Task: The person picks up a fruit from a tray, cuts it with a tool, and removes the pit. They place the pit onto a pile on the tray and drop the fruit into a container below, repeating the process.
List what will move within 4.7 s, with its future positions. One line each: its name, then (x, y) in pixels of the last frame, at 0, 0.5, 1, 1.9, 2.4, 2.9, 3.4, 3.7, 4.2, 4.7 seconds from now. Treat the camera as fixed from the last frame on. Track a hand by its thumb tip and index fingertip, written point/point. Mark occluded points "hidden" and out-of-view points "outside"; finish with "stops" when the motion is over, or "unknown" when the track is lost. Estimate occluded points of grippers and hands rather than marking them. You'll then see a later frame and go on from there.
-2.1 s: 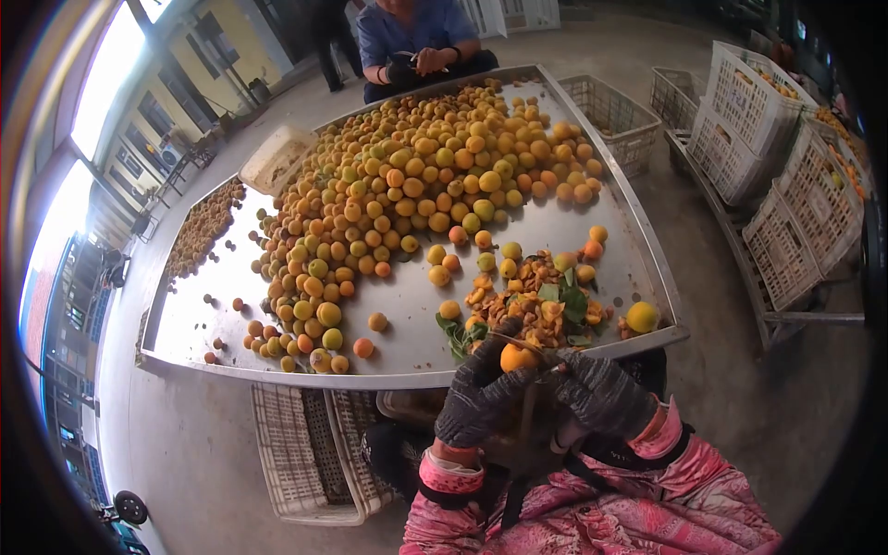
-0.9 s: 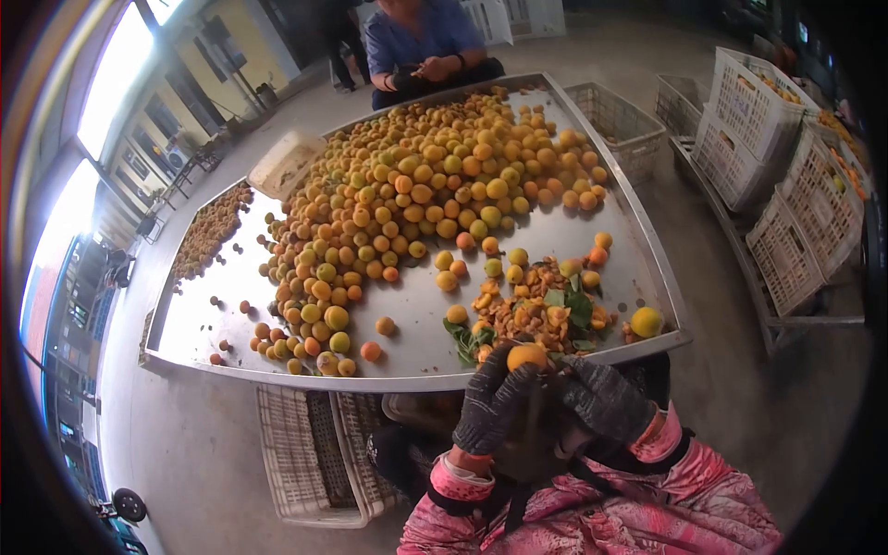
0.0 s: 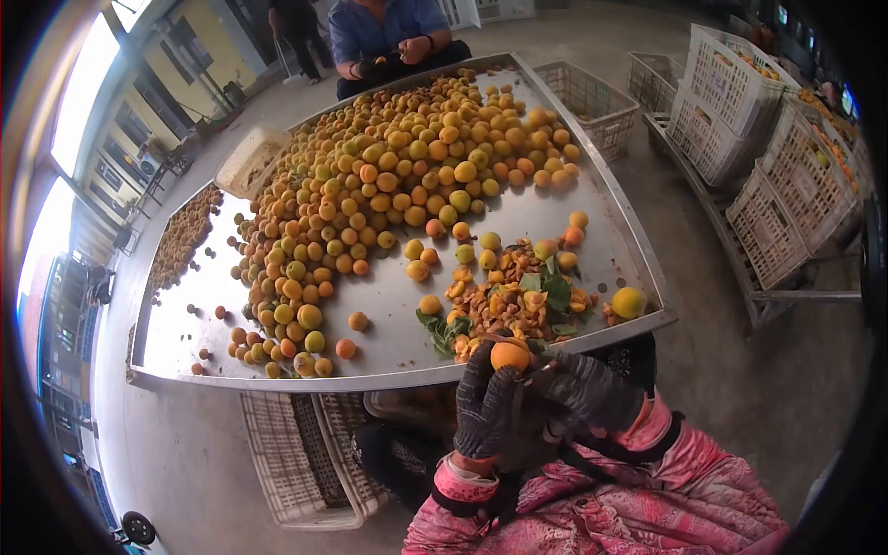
curved knife with red handle: (536, 352) (530, 360) (555, 352) (509, 386) (474, 398) (560, 327) (596, 322) (539, 418) (544, 368) (508, 418)
orange apricot: (511, 357) (510, 361) (503, 377) (496, 404) (418, 409) (467, 415) (513, 415) (507, 413) (496, 410) (483, 419)
left hand: (510, 368)/(501, 346) (526, 361)/(518, 347) (482, 367)/(506, 365) (475, 396)/(500, 388) (396, 404)/(419, 394) (440, 401)/(469, 392) (490, 397)/(517, 395) (511, 407)/(518, 386) (470, 391)/(503, 390) (486, 399)/(504, 395)
right hand: (541, 383)/(521, 371) (546, 397)/(525, 371) (539, 389)/(532, 356) (500, 433)/(489, 391) (462, 432)/(460, 405) (532, 350)/(513, 336) (552, 335)/(551, 319) (501, 428)/(492, 417) (510, 389)/(505, 367) (505, 442)/(500, 408)

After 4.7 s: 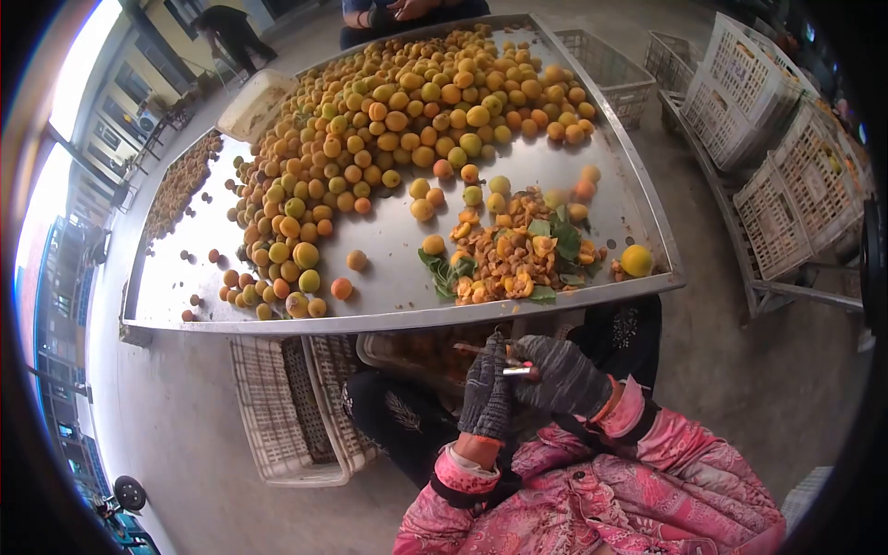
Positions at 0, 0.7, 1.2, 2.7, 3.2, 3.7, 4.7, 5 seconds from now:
curved knife with red handle: (513, 365) (535, 297) (560, 241) (536, 316) (534, 319) (532, 314) (547, 318) (547, 318)
orange apricot: (485, 367) (467, 379) hidden hidden hidden hidden hidden hidden
yellow apricot: (422, 210) (422, 210) (422, 210) (500, 296) (502, 303) (505, 307) (515, 304) (520, 300)
left hand: (489, 344)/(507, 342) (458, 366)/(458, 354) (417, 230)/(404, 230) (497, 309)/(498, 275) (523, 317)/(512, 286) (520, 324)/(511, 288) (522, 308)/(524, 291) (520, 308)/(525, 299)
right hand: (508, 391)/(505, 353) (521, 317)/(517, 290) (547, 261)/(559, 232) (533, 351)/(536, 313) (531, 354)/(526, 322) (547, 357)/(530, 330) (549, 352)/(540, 314) (545, 350)/(543, 313)

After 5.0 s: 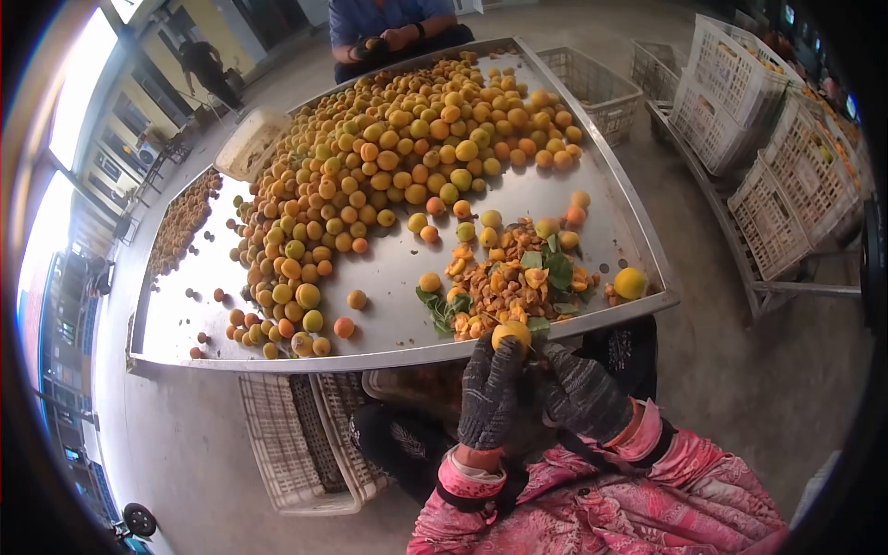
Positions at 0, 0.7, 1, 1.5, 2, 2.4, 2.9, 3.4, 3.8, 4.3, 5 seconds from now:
curved knife with red handle: (537, 352) (537, 350) (532, 354) (572, 336) (529, 358) (528, 358) (532, 373) (502, 375) (553, 368) (539, 382) (631, 305)
yellow apricot: (511, 337) (513, 338) (511, 351) (505, 364) (518, 380) (519, 382) (479, 381) (490, 385) (506, 384) (520, 397) (520, 387)
left hand: (510, 345)/(516, 335) (508, 343)/(512, 335) (524, 351)/(523, 340) (488, 354)/(513, 354) (503, 374)/(507, 359) (512, 382)/(515, 366) (458, 371)/(486, 367) (493, 385)/(500, 367) (493, 385)/(484, 353) (519, 412)/(513, 371) (525, 371)/(527, 359)
right hand: (536, 383)/(533, 348) (540, 388)/(529, 357) (545, 397)/(525, 380) (546, 376)/(540, 346) (519, 404)/(514, 353) (523, 406)/(512, 359) (510, 416)/(511, 377) (502, 401)/(498, 366) (536, 395)/(529, 365) (535, 396)/(526, 376) (595, 309)/(585, 291)

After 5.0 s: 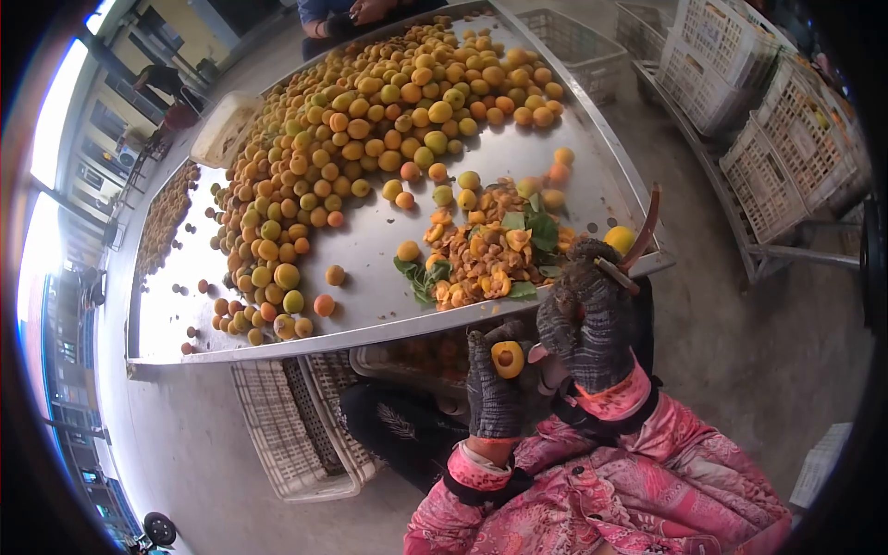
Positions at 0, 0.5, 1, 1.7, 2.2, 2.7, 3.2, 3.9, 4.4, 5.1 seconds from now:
curved knife with red handle: (623, 266) (628, 272) (603, 252) (551, 380) (585, 324) (584, 294) (505, 364) (482, 362) (539, 239) (548, 233)
yellow apricot: (506, 359) (518, 358) (528, 361) (521, 367) (517, 372) (503, 365) hidden hidden hidden hidden
left hand: (510, 341)/(512, 328) (479, 343)/(515, 330) (557, 367)/(513, 336) (515, 346)/(528, 329) (503, 347)/(516, 334) (486, 343)/(503, 338) (489, 362)/(495, 350) (452, 350)/(467, 346) (427, 361)/(434, 351) (423, 166)/(407, 150)
right hand: (582, 272)/(570, 251) (577, 278)/(577, 260) (559, 271)/(558, 255) (517, 371)/(507, 353) (524, 333)/(524, 312) (535, 319)/(534, 294) (503, 390)/(493, 359) (482, 385)/(476, 355) (523, 260)/(534, 218) (547, 252)/(549, 237)

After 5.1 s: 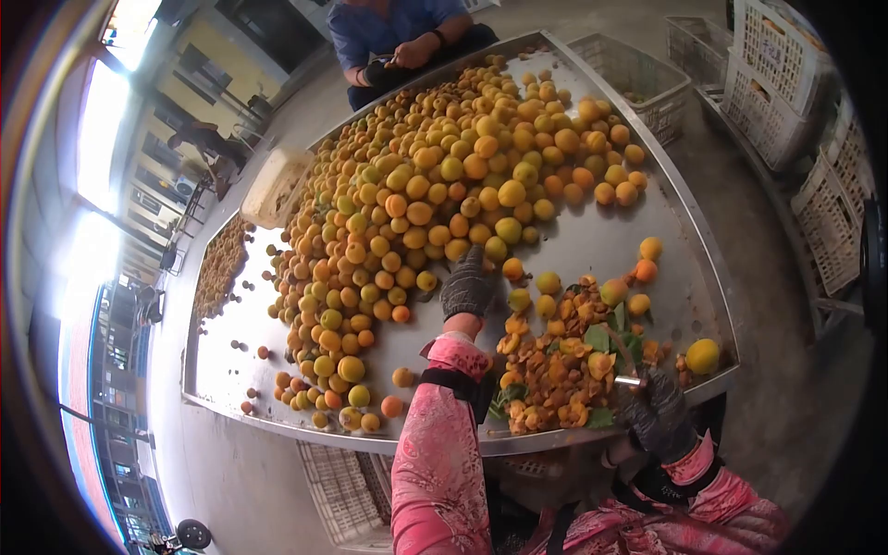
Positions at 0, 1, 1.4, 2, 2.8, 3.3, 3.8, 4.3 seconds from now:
curved knife with red handle: (633, 372) (601, 456) (575, 482) (578, 483) (580, 470) (586, 461) (588, 472) (583, 464)
red-orange apricot: hidden (541, 437) (538, 460) (546, 488) (553, 465) (563, 471) (562, 464) (556, 457)
left hand: (495, 266)/(476, 243) (535, 468)/(537, 408) (522, 485)/(523, 438) (550, 514)/(552, 471) (540, 486)/(553, 449) (556, 495)/(559, 453) (561, 484)/(567, 450) (566, 477)/(574, 449)
right hand: (628, 394)/(633, 376) (592, 487)/(590, 469) (573, 507)/(572, 486) (596, 528)/(577, 499) (583, 512)/(572, 488) (579, 511)/(575, 481) (582, 514)/(579, 486) (584, 514)/(581, 472)

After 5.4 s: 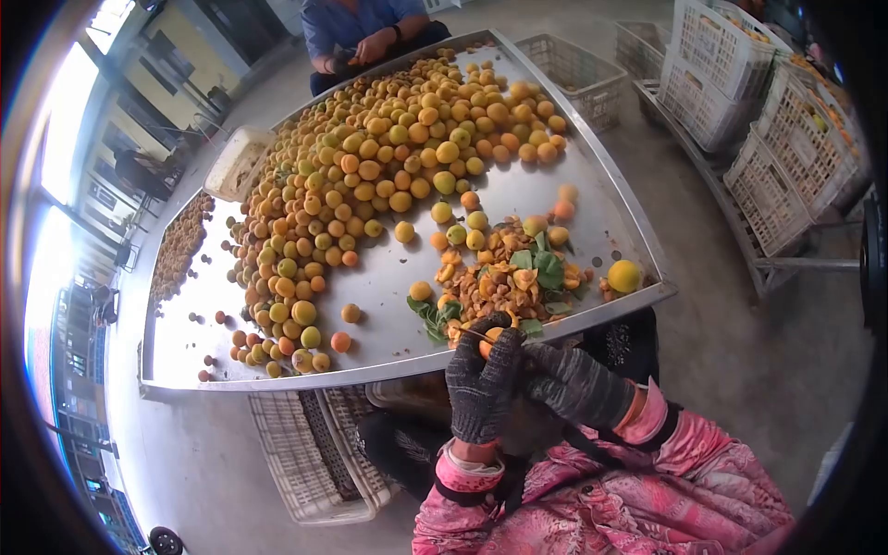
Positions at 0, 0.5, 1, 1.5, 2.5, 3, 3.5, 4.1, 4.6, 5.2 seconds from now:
curved knife with red handle: (479, 336) (502, 346) (481, 328) (516, 352) (515, 349) (459, 382) (574, 377) (599, 285) (598, 286) (581, 283)
red-orange apricot: (493, 341) (479, 335) (488, 337) (500, 373) (504, 376) (433, 400) hidden hidden hidden hidden
yellow-green apricot: (441, 212) (441, 212) (441, 212) (441, 212) (441, 212) (441, 212) (441, 212) (441, 212) (443, 209) (484, 245)
left hand: (512, 339)/(503, 321) (477, 339)/(485, 339) (499, 338)/(501, 335) (485, 367)/(506, 364) (418, 388)/(425, 384) (389, 413)/(395, 404) (399, 414)/(403, 404) (399, 317)/(405, 311) (453, 211)/(430, 202) (485, 262)/(473, 225)
right hand: (528, 389)/(509, 367) (518, 383)/(501, 358) (510, 380)/(506, 344) (510, 400)/(496, 349) (508, 392)/(490, 362) (452, 396)/(444, 363) (574, 406)/(579, 378) (598, 318)/(597, 294) (588, 303)/(588, 295) (579, 307)/(572, 293)

